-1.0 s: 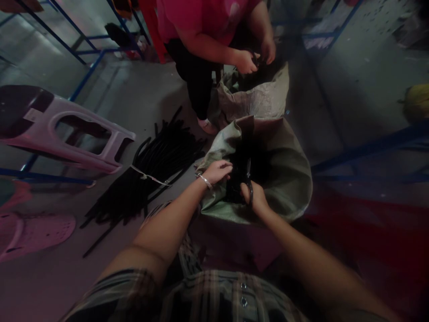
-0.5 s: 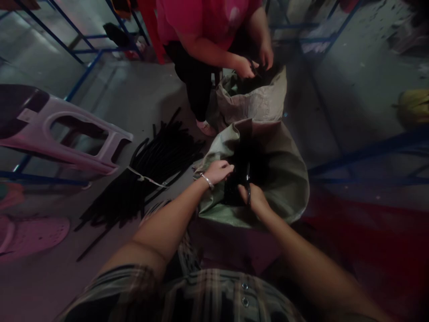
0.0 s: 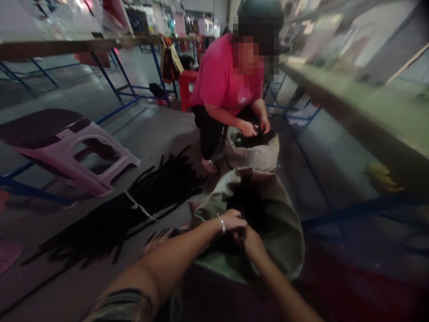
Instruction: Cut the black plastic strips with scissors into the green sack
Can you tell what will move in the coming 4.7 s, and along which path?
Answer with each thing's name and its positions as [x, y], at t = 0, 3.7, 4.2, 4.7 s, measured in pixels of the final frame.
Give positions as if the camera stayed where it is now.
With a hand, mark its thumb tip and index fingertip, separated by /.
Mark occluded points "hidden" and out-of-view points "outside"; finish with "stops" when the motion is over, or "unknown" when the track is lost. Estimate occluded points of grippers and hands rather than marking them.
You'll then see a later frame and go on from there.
black-handled scissors: [243, 231] hidden [304, 260] [325, 283]
long black plastic strip: hidden [177, 192] [134, 164] [145, 205]
left hand: [246, 224]/[243, 225] [176, 194]/[177, 188] [146, 177]/[149, 174] [157, 225]/[163, 212]

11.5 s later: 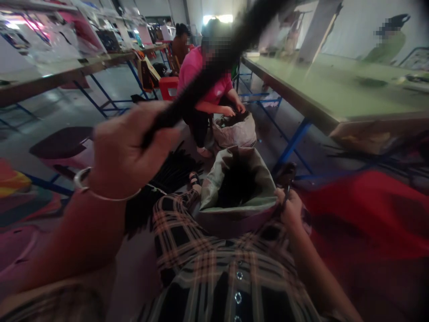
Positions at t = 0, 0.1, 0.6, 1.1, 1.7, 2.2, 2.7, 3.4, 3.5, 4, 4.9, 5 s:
black-handled scissors: [287, 193] [278, 195] [263, 200] [238, 208] [232, 215] [234, 223] [241, 229] [248, 202] [247, 202] [242, 210] [239, 216] [239, 216]
long black plastic strip: [164, 121] [191, 140] [205, 209] [202, 203] [199, 192] [197, 193] [195, 194] [202, 208] [201, 209] [200, 218] [191, 226] [190, 227]
left hand: [149, 123]/[149, 111] [190, 153]/[188, 130] [213, 208]/[218, 199] [215, 200]/[213, 189] [215, 191]/[203, 184] unknown
right hand: [279, 190]/[278, 192] [269, 192]/[268, 195] [258, 194]/[252, 197] [243, 215]/[247, 210] [244, 220]/[243, 216] [248, 230]/[246, 224] [248, 234]/[250, 228] [243, 200]/[241, 209] [242, 201]/[241, 210] [237, 211]/[240, 218] [236, 218]/[237, 224] [235, 218]/[237, 225]

